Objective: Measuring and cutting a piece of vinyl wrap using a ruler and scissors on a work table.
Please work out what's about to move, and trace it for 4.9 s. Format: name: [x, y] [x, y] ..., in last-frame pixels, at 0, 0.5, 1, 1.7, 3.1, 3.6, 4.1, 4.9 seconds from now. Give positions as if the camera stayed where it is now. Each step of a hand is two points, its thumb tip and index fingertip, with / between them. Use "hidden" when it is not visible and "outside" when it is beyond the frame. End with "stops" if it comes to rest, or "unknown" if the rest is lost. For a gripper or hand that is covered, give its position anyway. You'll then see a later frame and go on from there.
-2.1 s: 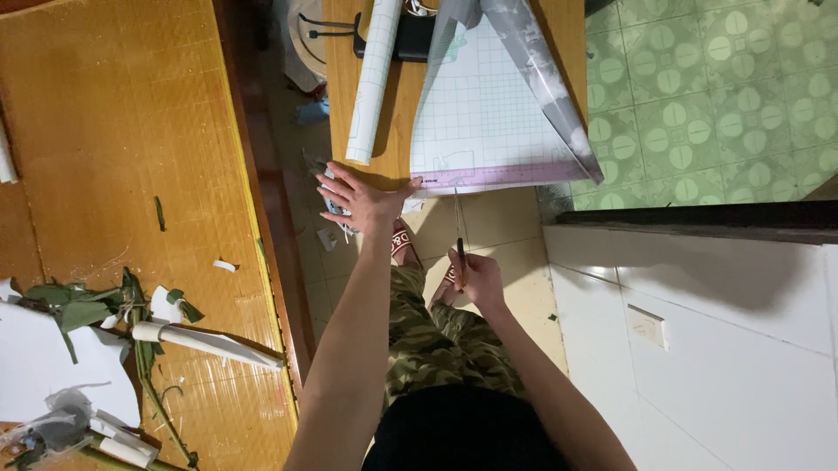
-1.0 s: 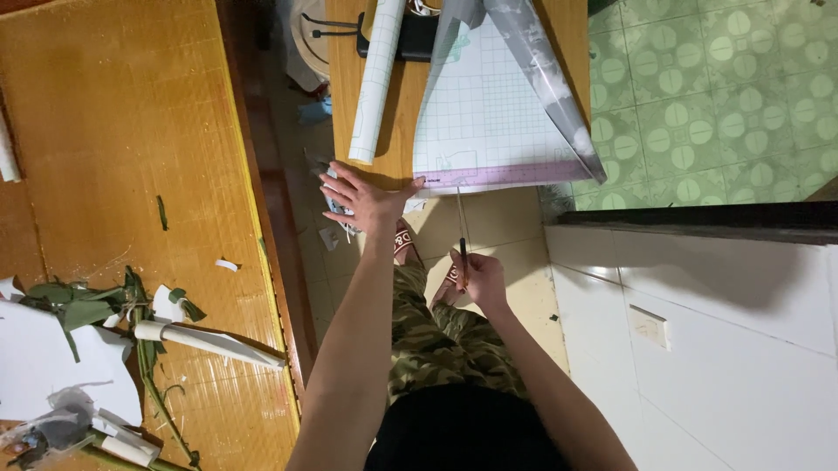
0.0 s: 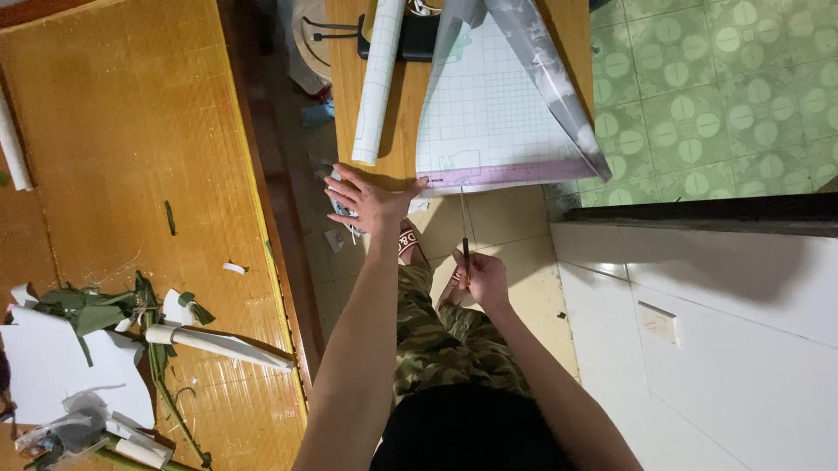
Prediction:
curled marble-pattern vinyl sheet: [503, 105] [502, 105] [500, 93] [494, 95] [498, 95] [510, 129] [537, 167] [533, 169]
transparent pink ruler: [512, 173] [512, 172] [512, 173] [510, 175] [511, 208] [537, 258] [622, 314] [635, 338]
scissors with black and orange handles: [465, 241] [465, 240] [469, 244] [524, 220] [535, 241] [561, 307] [640, 360] [651, 396]
left hand: [426, 182]/[335, 168] [425, 181]/[335, 168] [426, 178]/[337, 169] [425, 184]/[335, 170] [443, 131]/[415, 131] [481, 196]/[474, 182] [526, 252]/[523, 221] [551, 248]/[534, 223]
right hand: [451, 254]/[455, 275] [450, 252]/[457, 276] [457, 258]/[465, 284] [528, 235]/[537, 218] [545, 261]/[556, 233] [567, 328]/[573, 312] [647, 388]/[659, 365] [655, 432]/[665, 406]

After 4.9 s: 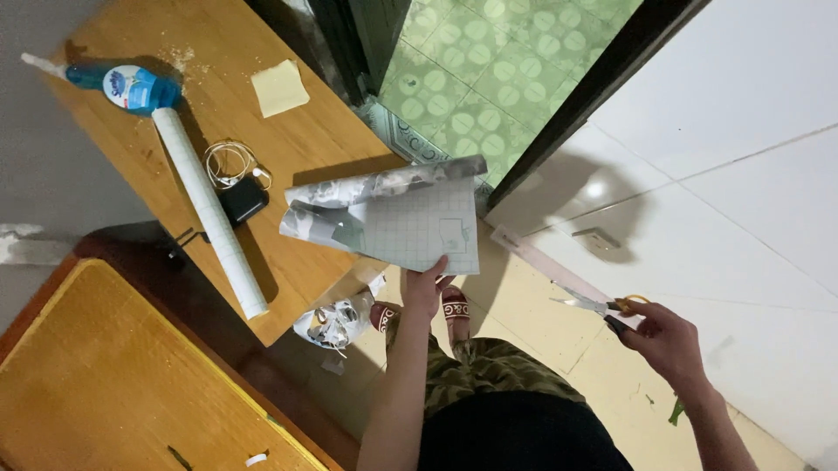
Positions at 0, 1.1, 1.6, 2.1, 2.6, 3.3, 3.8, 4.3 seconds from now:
curled marble-pattern vinyl sheet: [390, 215] [387, 222] [380, 223] [373, 221] [372, 221] [370, 222] stops
transparent pink ruler: [558, 273] [495, 265] [492, 258] [486, 253] [489, 253] [485, 254] stops
scissors with black and orange handles: [602, 307] [528, 273] [523, 264] [528, 257] [530, 256] [526, 257] stops
left hand: [446, 258]/[428, 247] [439, 262]/[432, 258] [437, 261]/[428, 255] [432, 258]/[422, 252] [429, 258]/[421, 252] stops
right hand: [626, 334]/[618, 307] [551, 283]/[539, 258] [546, 272]/[535, 246] [552, 263]/[542, 239] [554, 260]/[542, 239] [550, 261]/[536, 239] stops

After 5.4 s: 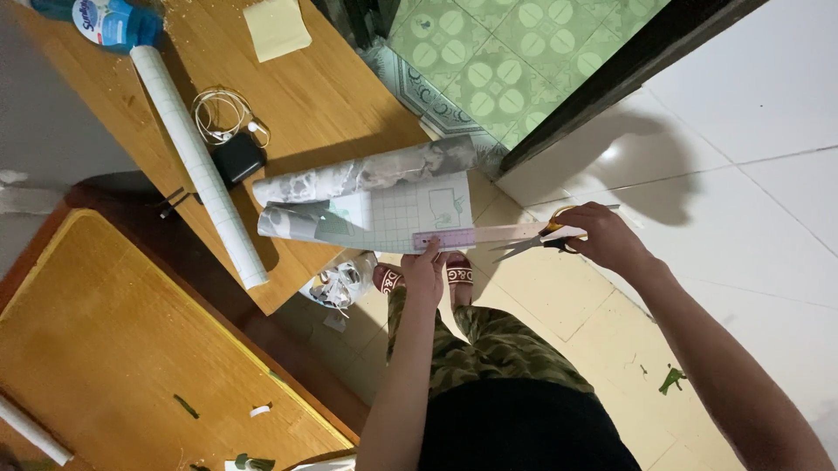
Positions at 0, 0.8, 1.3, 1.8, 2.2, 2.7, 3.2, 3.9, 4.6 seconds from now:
curled marble-pattern vinyl sheet: [373, 199] [373, 200] [373, 199] [373, 199] [373, 200] [371, 202] [369, 201] [351, 211] [311, 237]
transparent pink ruler: [496, 234] [496, 233] [496, 234] [496, 234] [496, 233] [495, 235] [498, 233] [486, 205] [434, 178]
scissors with black and orange handles: [540, 239] [538, 239] [538, 239] [538, 239] [538, 239] [537, 239] [578, 236] [488, 222] [443, 197]
left hand: [435, 242]/[422, 236] [430, 240]/[423, 235] [430, 242]/[422, 236] [429, 243]/[421, 238] [430, 243]/[422, 237] [429, 244]/[420, 239] [427, 243]/[419, 241] [420, 234]/[412, 236] [382, 231]/[385, 250]
right hand: [565, 243]/[550, 221] [564, 241]/[550, 221] [563, 242]/[550, 222] [564, 241]/[551, 220] [564, 240]/[550, 220] [564, 243]/[549, 221] [577, 245]/[584, 232] [457, 226]/[467, 227] [412, 208]/[424, 208]

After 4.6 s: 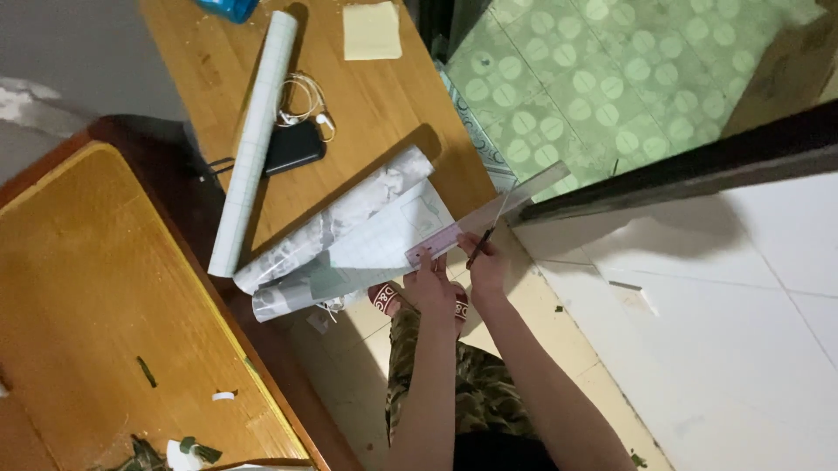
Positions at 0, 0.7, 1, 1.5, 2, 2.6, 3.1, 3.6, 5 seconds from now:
curled marble-pattern vinyl sheet: [351, 238] [339, 254] [341, 250] [356, 232] [345, 237] [342, 226] stops
transparent pink ruler: [487, 215] [475, 231] [476, 226] [489, 221] [477, 218] [474, 213] [472, 210] [472, 211] [468, 204]
scissors with black and orange handles: [488, 234] [473, 244] [475, 244] [490, 239] [480, 232] [474, 228] [470, 221] [470, 220] [463, 210]
left hand: [423, 252]/[421, 271] [411, 265]/[405, 288] [411, 261]/[408, 277] [427, 254]/[412, 252] [416, 248]/[411, 268] [393, 252]/[386, 268] [388, 249]/[383, 269] [391, 256]/[384, 273] [393, 248]/[393, 266]
right hand: [457, 237]/[466, 239] [439, 252]/[451, 254] [443, 250]/[452, 253] [455, 241]/[465, 244] [446, 239]/[455, 241] [437, 230]/[448, 234] [437, 230]/[445, 235] stops

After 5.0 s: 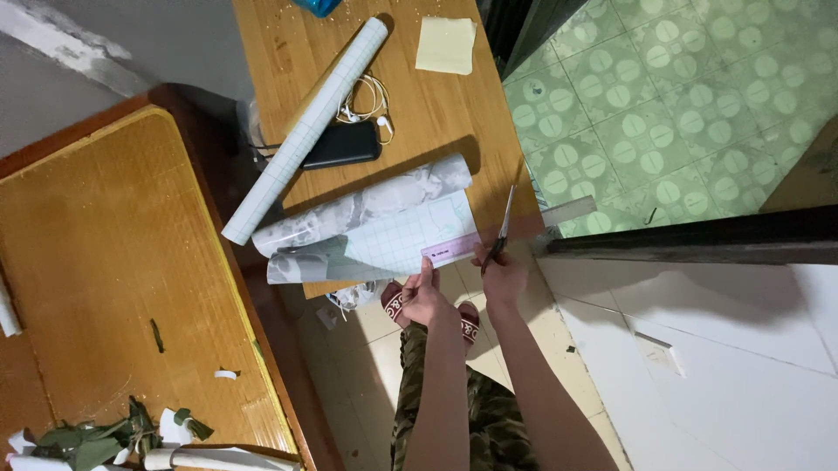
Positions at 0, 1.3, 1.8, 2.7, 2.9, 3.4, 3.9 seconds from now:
left hand: [424, 260]/[420, 279] [422, 262]/[419, 280] [440, 266]/[437, 278] [463, 262]/[463, 264] [463, 262]/[465, 264] [464, 260]/[465, 266] [436, 262]/[444, 277]
right hand: [474, 245]/[476, 260] [484, 241]/[481, 259] [483, 242]/[482, 261] [485, 241]/[494, 266] [484, 240]/[490, 264] [489, 241]/[499, 262] [490, 247]/[489, 270]

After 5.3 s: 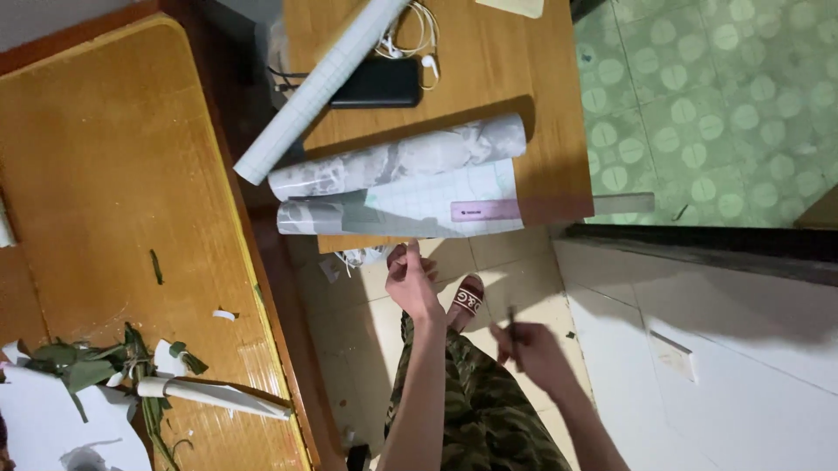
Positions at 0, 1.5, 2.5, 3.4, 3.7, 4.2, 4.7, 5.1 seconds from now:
scissors with black and orange handles: [512, 330] [476, 269] [483, 263] [484, 267] [485, 267] [548, 254] stops
left hand: [415, 241]/[423, 257] [422, 241]/[418, 246] [429, 239]/[436, 239] [428, 242]/[437, 240] [446, 243]/[449, 225] stops
right hand: [486, 321]/[502, 357] [501, 258]/[470, 232] [501, 249]/[474, 229] [499, 250]/[475, 232] [500, 255]/[474, 235] [559, 237]/[542, 218] [569, 224]/[545, 212] [565, 224]/[553, 216]

